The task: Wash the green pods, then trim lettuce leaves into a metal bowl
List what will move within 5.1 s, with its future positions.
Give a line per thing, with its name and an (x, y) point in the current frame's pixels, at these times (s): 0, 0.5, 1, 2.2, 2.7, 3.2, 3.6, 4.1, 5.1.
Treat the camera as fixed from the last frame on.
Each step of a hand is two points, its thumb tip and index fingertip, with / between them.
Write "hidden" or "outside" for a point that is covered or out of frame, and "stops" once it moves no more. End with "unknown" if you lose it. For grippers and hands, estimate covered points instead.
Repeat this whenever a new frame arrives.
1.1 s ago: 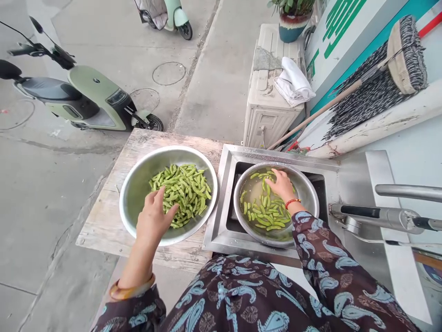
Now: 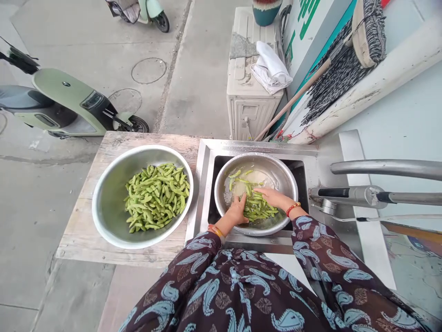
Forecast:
left hand: (249, 224)/(246, 194) (258, 209)/(257, 191) (201, 202)/(192, 182) unknown
right hand: (263, 195)/(254, 190) (257, 200)/(255, 193) (195, 198)/(190, 188) (246, 193)/(243, 186) (235, 198)/(231, 183) (191, 203)/(179, 192) (247, 213)/(246, 203) (240, 214)/(234, 212) (235, 194)/(232, 194)

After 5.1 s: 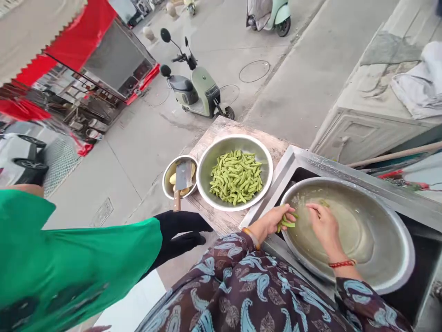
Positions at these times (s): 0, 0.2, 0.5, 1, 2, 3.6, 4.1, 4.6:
shallow metal basin: (345, 234) (345, 234) (345, 234) (345, 234) (345, 234) (333, 225) (408, 252) (356, 215)
left hand: (291, 204)/(296, 213) (291, 202)/(300, 214) (298, 218)/(294, 223) (289, 213)/(290, 209) (285, 200)/(291, 213) (298, 217)/(291, 214) (441, 312)/(422, 296) (375, 265)/(365, 264)
right hand: (310, 209)/(305, 206) (296, 218)/(290, 207) (327, 217)/(322, 209) (312, 240)/(307, 233) (293, 215)/(288, 211) (363, 250)/(364, 246) unknown

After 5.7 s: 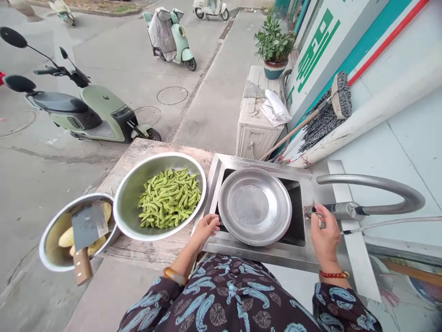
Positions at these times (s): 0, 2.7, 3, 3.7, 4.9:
large deep metal bowl: (160, 196) (160, 206) (199, 199) (242, 197) (211, 202)
shallow metal basin: (255, 206) (255, 207) (267, 208) (284, 212) (278, 213)
green pods: (169, 197) (167, 207) (199, 200) (241, 194) (221, 203)
faucet lever: (317, 215) (308, 221) (308, 221) (308, 221) hidden
left hand: (221, 217)/(219, 217) (155, 250)/(149, 245) (177, 243)/(172, 237) (208, 215)/(204, 205) (176, 223)/(170, 215)
right hand: (312, 214)/(315, 203) (275, 218)/(276, 218) (284, 221)/(284, 220) (287, 221)/(286, 214) (290, 234)/(289, 233)

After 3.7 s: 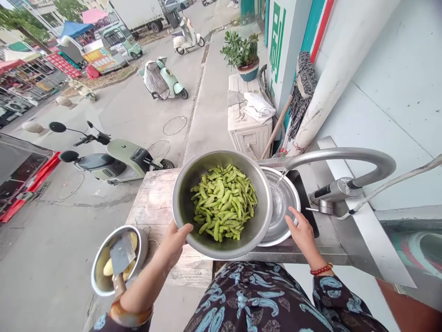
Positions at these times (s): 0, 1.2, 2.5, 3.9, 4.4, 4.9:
large deep metal bowl: (222, 204) (197, 215) (252, 201) (279, 202) stops
shallow metal basin: (280, 207) (276, 209) outside (241, 249) (222, 205) (220, 205)
green pods: (223, 201) (207, 214) (255, 204) (277, 203) stops
left hand: (195, 226)/(194, 218) (173, 240)/(169, 233) (226, 216)/(229, 206) (209, 206)/(210, 195) (176, 197)/(191, 188) (188, 222)/(187, 207)
right hand: (286, 216)/(288, 208) (294, 229)/(293, 227) outside (246, 305)/(253, 305) unknown

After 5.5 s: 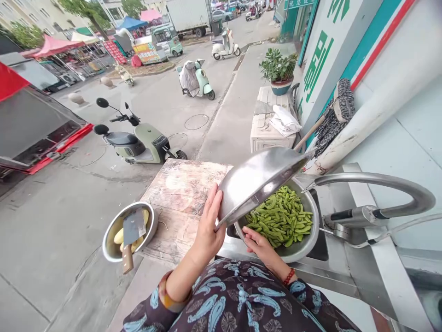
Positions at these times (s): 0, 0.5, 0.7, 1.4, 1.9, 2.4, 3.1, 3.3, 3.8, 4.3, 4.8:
shallow metal basin: (261, 184) (180, 176) (178, 194) (188, 194) stops
left hand: (225, 217)/(223, 193) (175, 202)/(164, 197) (176, 210)/(170, 208) (222, 215)/(221, 214) (242, 203)/(238, 189) (241, 215)/(240, 197) (244, 211)/(238, 195) (242, 211)/(237, 196) (243, 214)/(238, 197) (242, 215)/(239, 198) (232, 210)/(228, 205)
right hand: (246, 238)/(245, 229) (244, 240)/(243, 227) (244, 240)/(242, 228) (248, 238)/(243, 227) (308, 238)/(306, 234) (315, 233)/(314, 235) (276, 194)/(279, 190) (265, 224)/(262, 211) (285, 193)/(284, 185) (271, 233)/(266, 216) (277, 206)/(276, 197)

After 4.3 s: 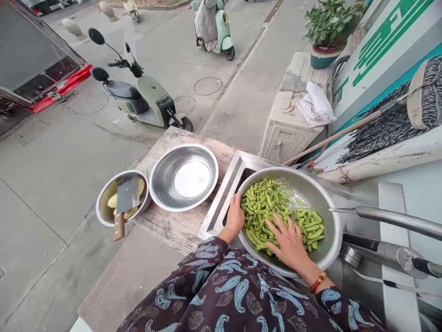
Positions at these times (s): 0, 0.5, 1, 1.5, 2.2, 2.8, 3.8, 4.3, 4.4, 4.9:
shallow metal basin: (184, 177) (184, 177) (173, 162) (173, 157) stops
left hand: (240, 209)/(240, 191) (230, 203)/(226, 195) (192, 185)/(198, 186) (217, 179)/(217, 179) (263, 198)/(257, 183) (271, 203)/(277, 191) (286, 200)/(283, 184) unknown
right hand: (268, 236)/(266, 216) (281, 208)/(281, 197) (273, 221)/(270, 211) (273, 217)/(270, 208) (298, 206)/(302, 199) (302, 212)/(300, 200) (290, 193)/(291, 188) (289, 194)/(286, 189) (287, 205)/(285, 195) (286, 200)/(290, 191)

